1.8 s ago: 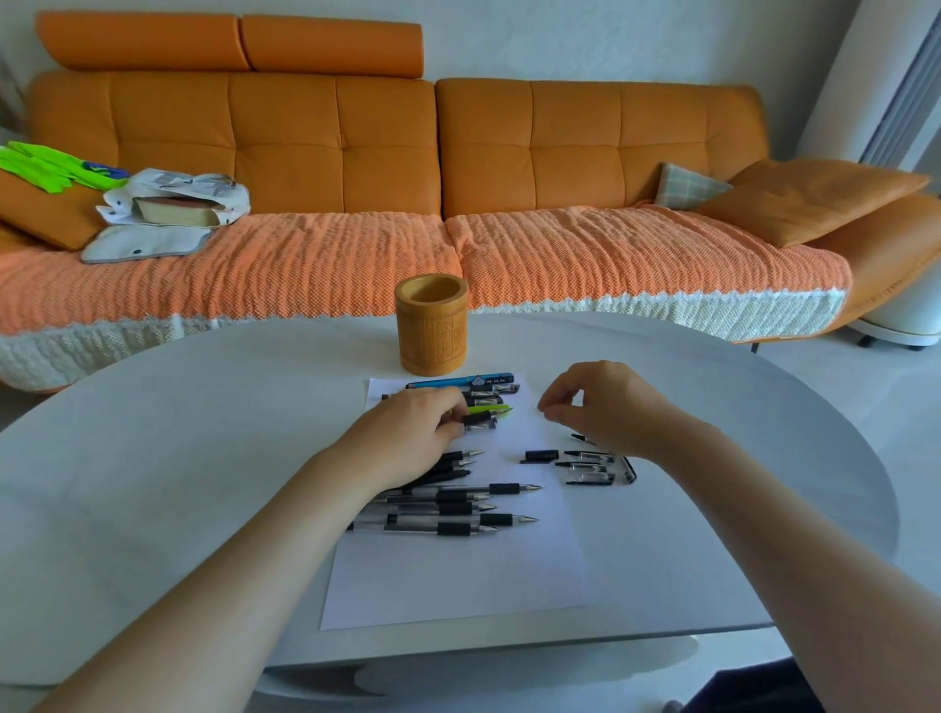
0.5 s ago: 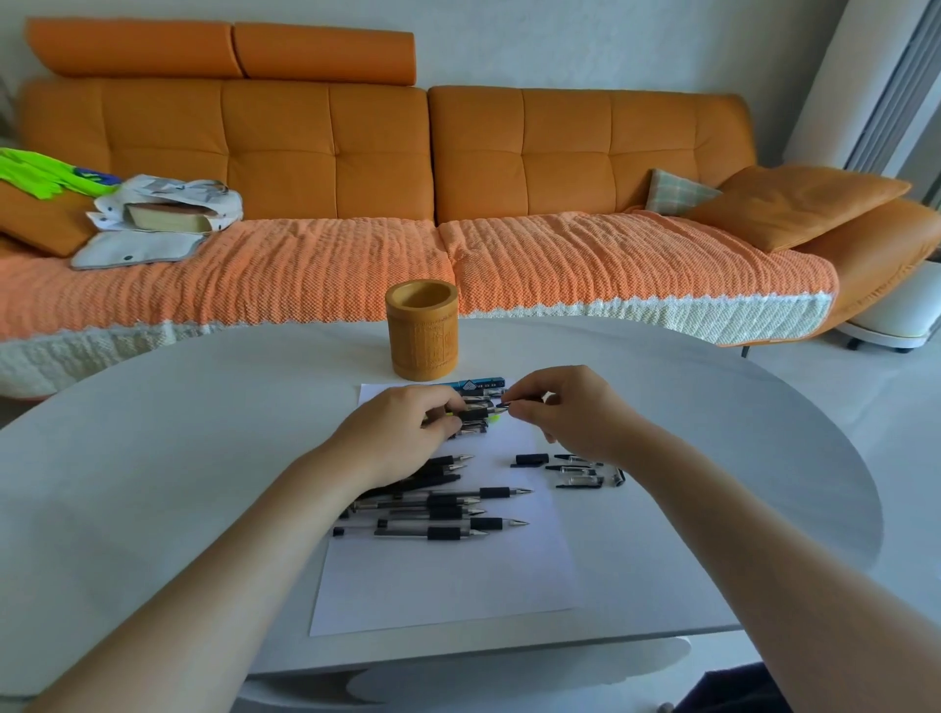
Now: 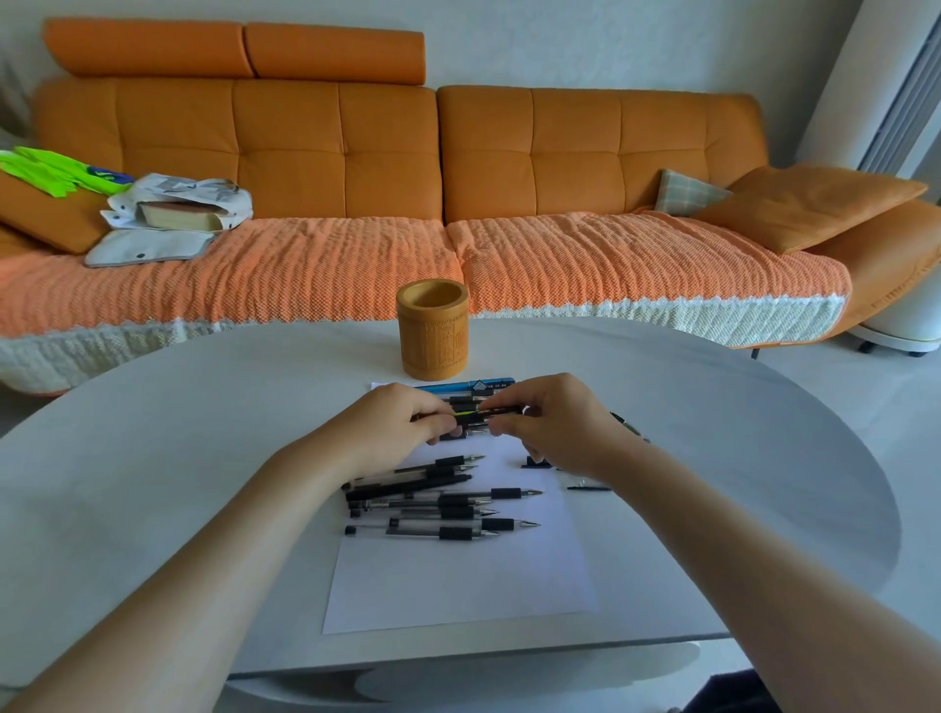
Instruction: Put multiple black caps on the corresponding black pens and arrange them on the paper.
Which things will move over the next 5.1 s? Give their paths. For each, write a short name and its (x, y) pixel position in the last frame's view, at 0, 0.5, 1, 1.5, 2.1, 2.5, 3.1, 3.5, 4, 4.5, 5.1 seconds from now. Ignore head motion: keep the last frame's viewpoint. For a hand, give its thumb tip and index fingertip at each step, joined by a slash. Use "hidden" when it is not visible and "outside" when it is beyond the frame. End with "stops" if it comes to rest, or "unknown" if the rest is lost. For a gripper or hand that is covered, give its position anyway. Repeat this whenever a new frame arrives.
clear pen with black grip: (441, 419) (429, 415) (429, 434) (453, 433) (453, 433) hidden hidden hidden hidden hidden hidden
clear pen with black grip: (429, 466) (429, 466) (429, 466) (429, 466) (456, 422) (474, 417) (445, 414) (432, 423) (433, 426) (426, 420) (429, 448)
clear and black pen cap: (503, 410) (480, 414) (482, 431) (484, 431) (487, 431) hidden hidden hidden hidden hidden hidden
clear and black pen cap: hidden hidden hidden hidden hidden (556, 417) (509, 408) (486, 418) (478, 424) (476, 413) (481, 441)
left hand: (455, 416)/(451, 435) (438, 415)/(451, 405) (431, 448)/(444, 416) (439, 449)/(445, 444) (458, 421)/(460, 417) (479, 416)/(484, 409) (452, 415)/(458, 405) (448, 422)/(456, 420) (437, 429)/(422, 454) (426, 418)/(438, 416) (415, 455)/(425, 448)
right hand: (494, 417)/(480, 408) (474, 412)/(461, 414) (467, 436)/(466, 427) (465, 438)/(465, 436) (505, 395)/(500, 395) (562, 412)/(558, 408) (509, 410)/(500, 402) (484, 422)/(471, 414) (475, 428)/(464, 437) (465, 415)/(454, 415) (473, 445)/(470, 432)

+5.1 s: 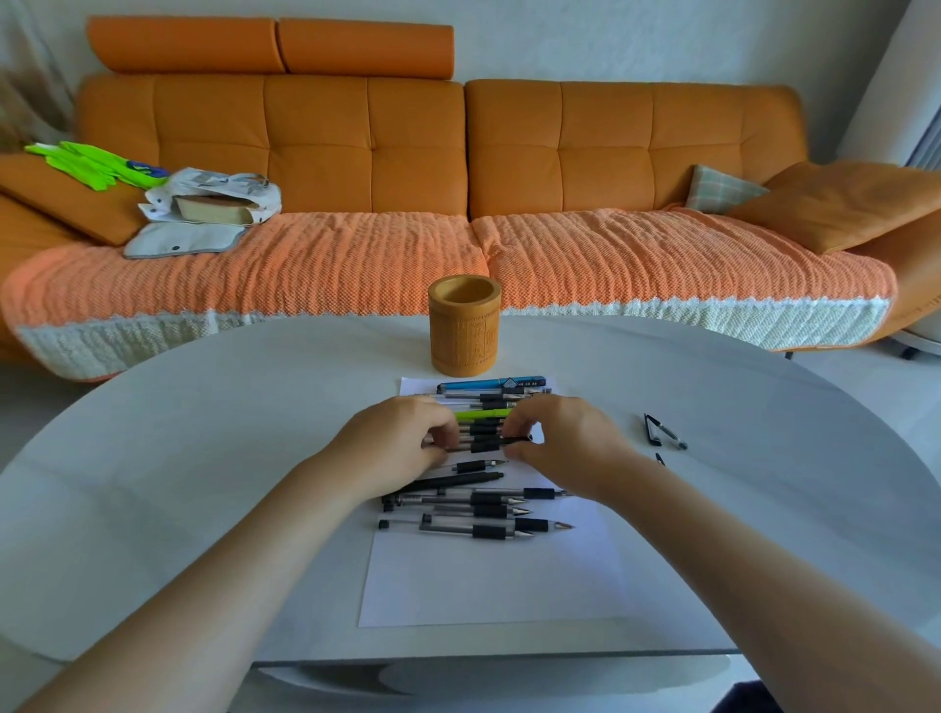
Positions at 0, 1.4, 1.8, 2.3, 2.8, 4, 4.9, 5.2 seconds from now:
clear pen with black grip: (462, 445) hidden hidden (485, 444) (485, 444) hidden hidden hidden
clear pen with black grip: (450, 469) (560, 429) (552, 430) (497, 410) (485, 420) (468, 448) (476, 453) hidden
solid black pen: (441, 481) (441, 481) (441, 481) (441, 481) (441, 481) (441, 481) (467, 423) (493, 420)
clear and black pen cap: (670, 434) (668, 427) (609, 426) (569, 405) (539, 412) (517, 445) (520, 452) (520, 452)
left hand: (448, 452)/(458, 445) (546, 425)/(546, 426) (533, 427)/(535, 427) (497, 414)/(502, 410) (494, 421)/(493, 428) (469, 454)/(470, 441) (484, 425)/(490, 415) (512, 418)/(514, 415)
right hand: (506, 443)/(503, 431) (669, 424)/(663, 424) (609, 422)/(596, 419) (562, 409)/(552, 400) (528, 419)/(516, 405) (498, 453)/(502, 438) (523, 411)/(515, 410) (599, 409)/(591, 411)

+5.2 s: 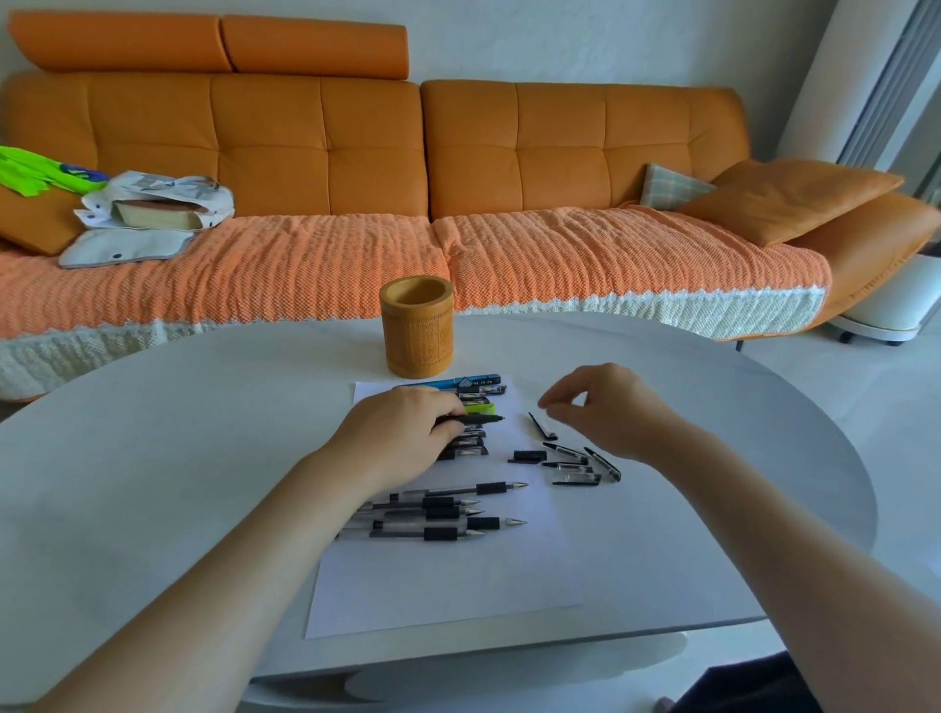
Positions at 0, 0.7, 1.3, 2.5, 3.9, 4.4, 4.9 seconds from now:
solid black pen: (448, 420) (449, 417) (443, 422) (420, 446) (433, 463) stops
clear pen with black grip: (457, 491) (457, 491) (457, 491) (457, 491) (467, 429) (463, 421) (438, 413)
solid black pen cap: (528, 457) (528, 425) (510, 421) (472, 440) (473, 460) stops
clear and black pen cap: (543, 428) hidden hidden hidden hidden (541, 424) (522, 410)
left hand: (462, 417)/(466, 414) (468, 416)/(469, 409) (464, 422)/(469, 417) (428, 447)/(448, 437) (481, 425)/(490, 417) (467, 419)/(474, 417) (447, 408)/(451, 412)
right hand: (548, 404)/(541, 406) (525, 425)/(524, 421) (503, 425)/(500, 418) (460, 439)/(453, 434) (504, 417)/(503, 415) (538, 415)/(546, 416) (514, 408)/(509, 404)

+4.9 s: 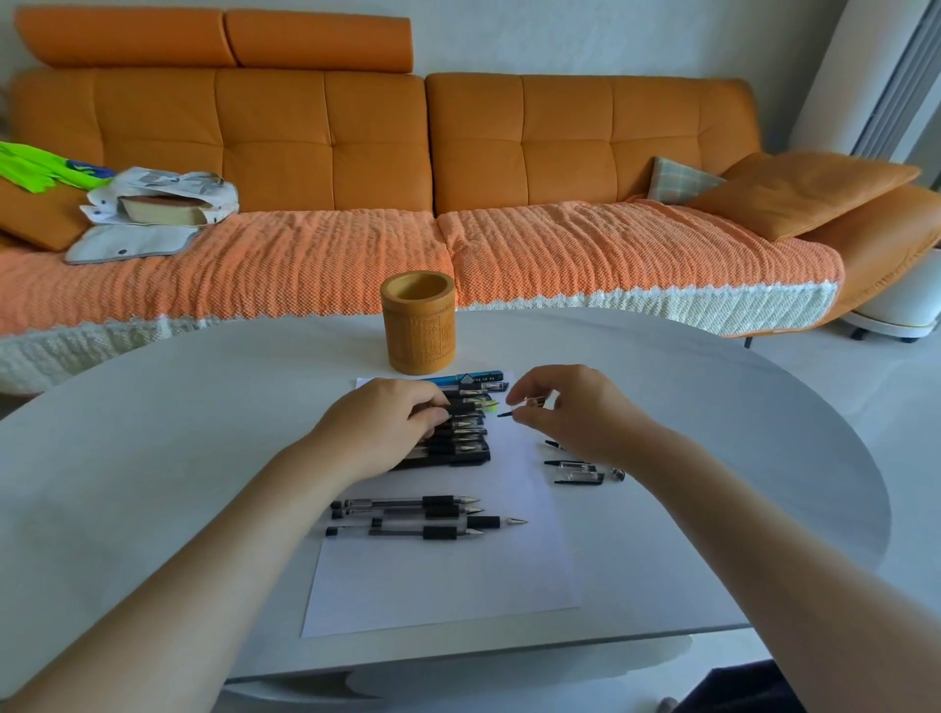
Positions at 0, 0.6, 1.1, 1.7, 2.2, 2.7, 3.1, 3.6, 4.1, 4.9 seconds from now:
clear pen with black grip: (438, 410) (434, 416) (432, 423) (425, 469) (430, 470) hidden hidden hidden hidden hidden
clear pen with black grip: (406, 503) (406, 503) (406, 503) (406, 503) (406, 503) (432, 457) (467, 439) (471, 433) (454, 433) (448, 441)
clear and black pen cap: (523, 407) (501, 411) (483, 420) (471, 466) hidden hidden hidden hidden hidden hidden
clear and black pen cap: (616, 473) (616, 473) (616, 473) (616, 473) (616, 473) (616, 473) (616, 473) (601, 437) (533, 420) (507, 437)
left hand: (447, 405)/(451, 410) (450, 415)/(452, 433) (432, 421)/(436, 438) (422, 475)/(421, 466) (425, 481)/(420, 473) (445, 467)/(444, 464) (478, 443)/(484, 439) (483, 435)/(490, 432) (469, 436)/(477, 429) (454, 442)/(451, 465)
right hand: (515, 406)/(510, 402) (486, 416)/(481, 412) (475, 419)/(467, 422) (455, 471)/(466, 462) (447, 475)/(452, 479) (466, 450)/(472, 453) (601, 428)/(574, 420) (600, 445)/(576, 429) (526, 428)/(521, 415) (490, 443)/(486, 447)

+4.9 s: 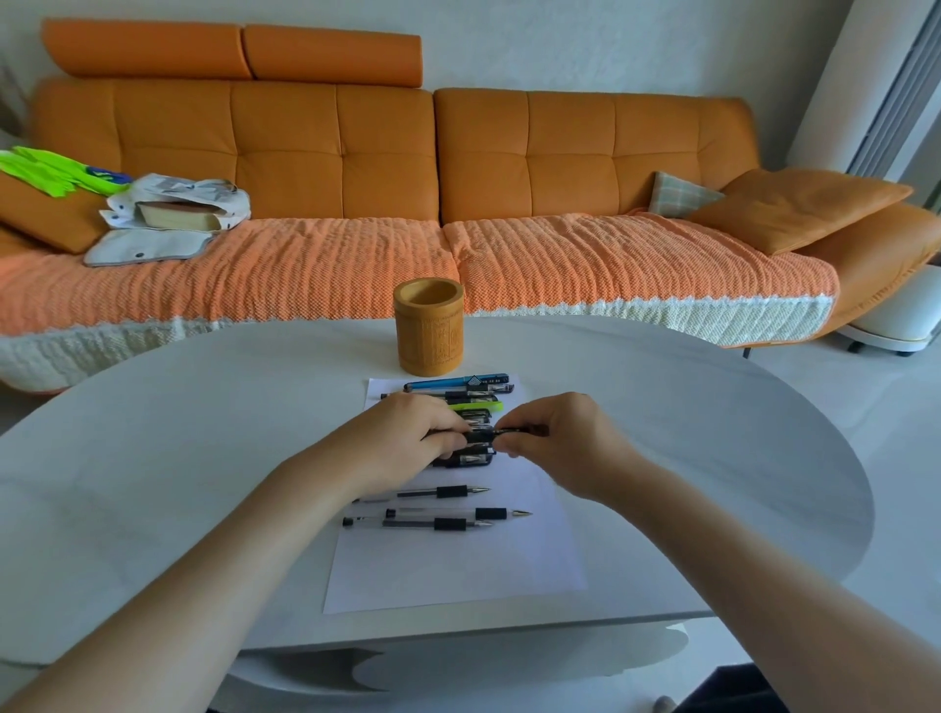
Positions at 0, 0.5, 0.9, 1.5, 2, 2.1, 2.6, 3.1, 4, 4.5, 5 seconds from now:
clear pen with black grip: (459, 435) (443, 443) (431, 461) (439, 465) (445, 468) (445, 468) (445, 468) (445, 468) (445, 468) hidden hidden
clear pen with black grip: (421, 492) (421, 492) (421, 492) (423, 482) (462, 427) (464, 424) (472, 414) (461, 416) (455, 434) (441, 464) (433, 475)
clear and black pen cap: (515, 431) (479, 440) (482, 458) (487, 462) (491, 465) (491, 465) (491, 465) (491, 465) (491, 465) hidden hidden
clear and black pen cap: (566, 446) (566, 446) (566, 446) (566, 446) (566, 446) (566, 446) (552, 413) (531, 411) (502, 432) (488, 462) (486, 470)
left hand: (465, 436)/(461, 458) (445, 442)/(460, 436) (430, 468)/(438, 450) (438, 479)/(439, 471) (474, 430)/(474, 424) (477, 424)/(480, 422) (482, 415)/(489, 413) (474, 418)/(481, 413) (457, 438)/(473, 442) (437, 468)/(454, 463) (413, 478)/(434, 477)
right hand: (498, 438)/(494, 442) (468, 443)/(473, 455) (469, 468)/(483, 455) (459, 477)/(462, 475) (550, 396)/(542, 403) (561, 409)/(551, 413) (545, 418)/(540, 413) (523, 413)/(514, 407) (487, 435)/(479, 433) (468, 472)/(473, 456) (463, 479)/(466, 457)

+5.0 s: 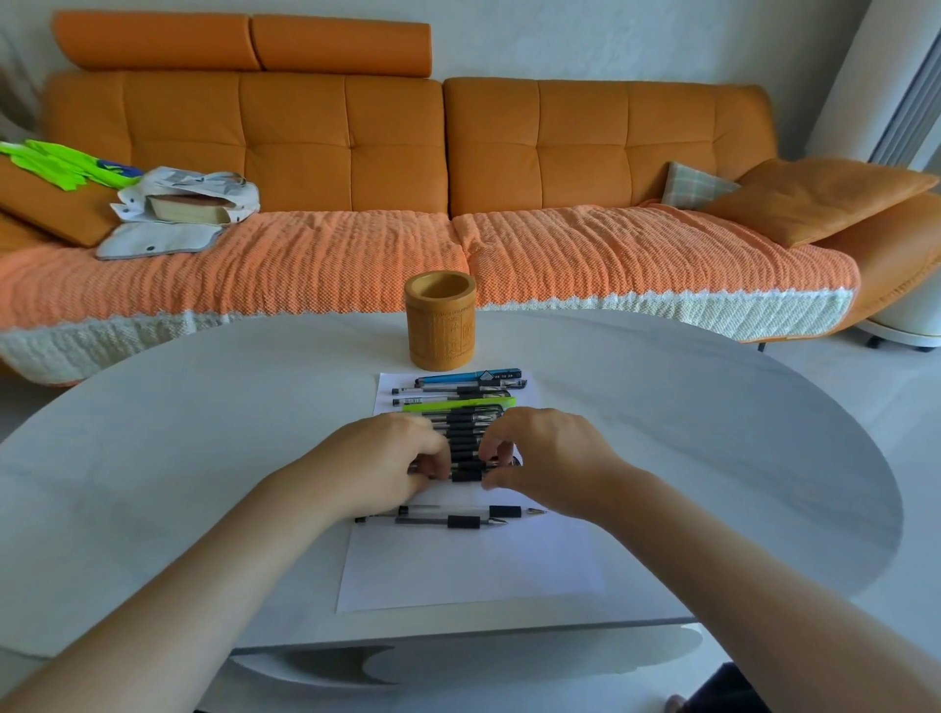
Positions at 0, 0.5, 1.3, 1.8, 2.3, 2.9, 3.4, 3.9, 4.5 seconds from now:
frosted pen with black grip: (470, 512) (469, 506) (493, 417) (480, 421) (475, 419) (467, 423) (445, 477) (449, 488) (438, 507)
clear pen with black grip: (429, 520) (429, 520) (429, 520) (429, 520) (429, 520) (429, 520) (429, 520) (429, 520) (464, 458)
clear and black pen cap: (586, 459) (586, 459) (586, 459) (567, 414) (545, 417) (524, 422) (500, 473) (500, 479) (500, 505)
left hand: (426, 475)/(447, 474) (466, 476)/(474, 474) (503, 413)/(503, 421) (493, 420)/(493, 424) (491, 416)/(490, 419) (469, 422)/(476, 422) (449, 482)/(454, 477) (449, 534)/(443, 511) (479, 462)/(474, 461)
right hand: (477, 477)/(480, 455) (507, 508)/(509, 499) (589, 448)/(583, 445) (560, 418)/(559, 412) (534, 420)/(526, 414) (513, 422)/(502, 422) (479, 490)/(475, 472) (482, 489)/(479, 479) (505, 462)/(508, 452)

